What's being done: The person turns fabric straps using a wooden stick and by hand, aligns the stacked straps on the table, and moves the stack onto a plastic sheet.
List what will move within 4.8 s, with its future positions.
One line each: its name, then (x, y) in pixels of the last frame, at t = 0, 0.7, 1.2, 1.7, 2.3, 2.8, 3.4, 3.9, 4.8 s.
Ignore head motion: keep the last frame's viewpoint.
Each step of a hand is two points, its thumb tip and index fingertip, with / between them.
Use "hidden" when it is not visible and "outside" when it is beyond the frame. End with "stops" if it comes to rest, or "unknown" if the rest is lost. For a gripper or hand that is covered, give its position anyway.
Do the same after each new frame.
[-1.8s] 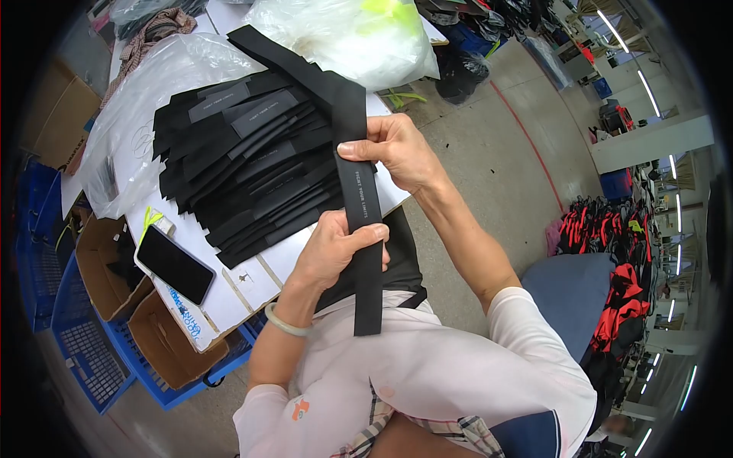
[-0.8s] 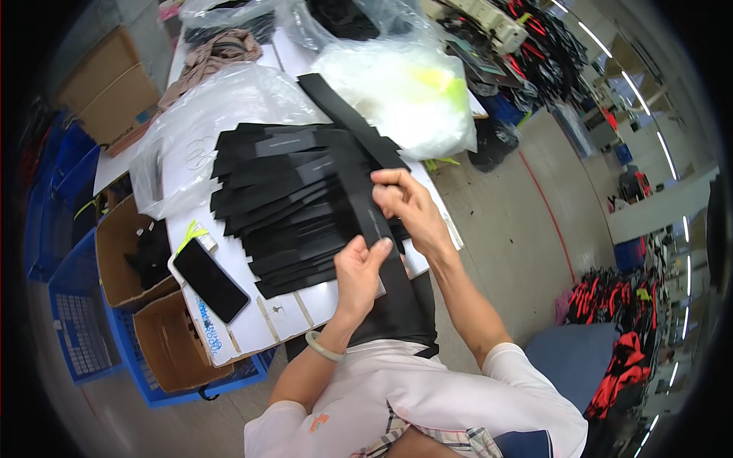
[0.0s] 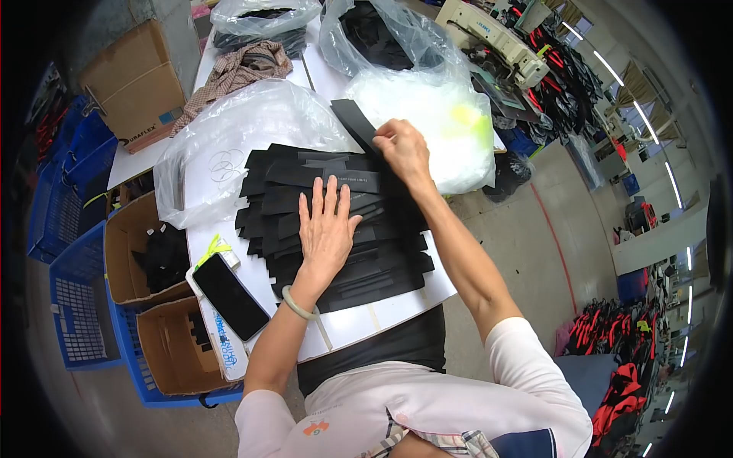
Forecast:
small bunch of plain black straps: (378, 147) (413, 106) (383, 155) (402, 124) (400, 110) (410, 120) stops
left hand: (358, 217)/(346, 187) (358, 215)/(351, 186) (366, 212)/(357, 187) (369, 211)/(353, 184) (375, 197)/(353, 160) (385, 306)/(379, 299) (354, 269)/(358, 276) (346, 256)/(352, 266) (339, 269)/(340, 274)
right hand: (372, 146)/(378, 137) (404, 100)/(406, 90) (373, 148)/(372, 139) (397, 116)/(398, 104) (400, 108)/(402, 99) (348, 169)/(334, 154) (315, 172)/(328, 165) (316, 192)/(328, 181) (304, 200)/(322, 176)

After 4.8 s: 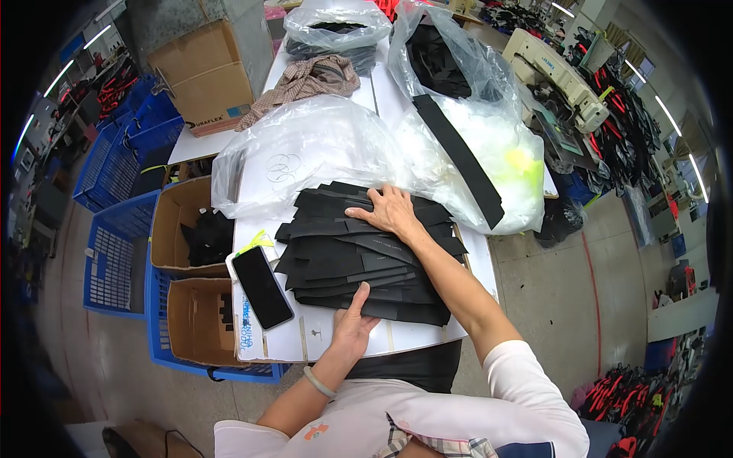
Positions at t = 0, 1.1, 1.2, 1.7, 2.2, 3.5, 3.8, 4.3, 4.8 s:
large stack of black fabric straps: (369, 254) (363, 258) (364, 258) (365, 254) (373, 242) (318, 110) (319, 110) (321, 116) (318, 116)
left hand: (366, 286)/(368, 291) (367, 293)/(370, 285) (368, 293)/(373, 286) (356, 287)/(357, 271) (364, 288)/(367, 269) (316, 106)/(320, 106) (319, 104)/(323, 113) (330, 122)/(334, 123) (319, 60)/(314, 55)
right hand: (348, 216)/(370, 196) (342, 220)/(372, 217) (341, 218)/(371, 218) (350, 214)/(374, 220) (364, 204)/(380, 215) (311, 68)/(320, 63) (318, 73)/(324, 64) (313, 74)/(321, 81) (315, 82)/(320, 85)

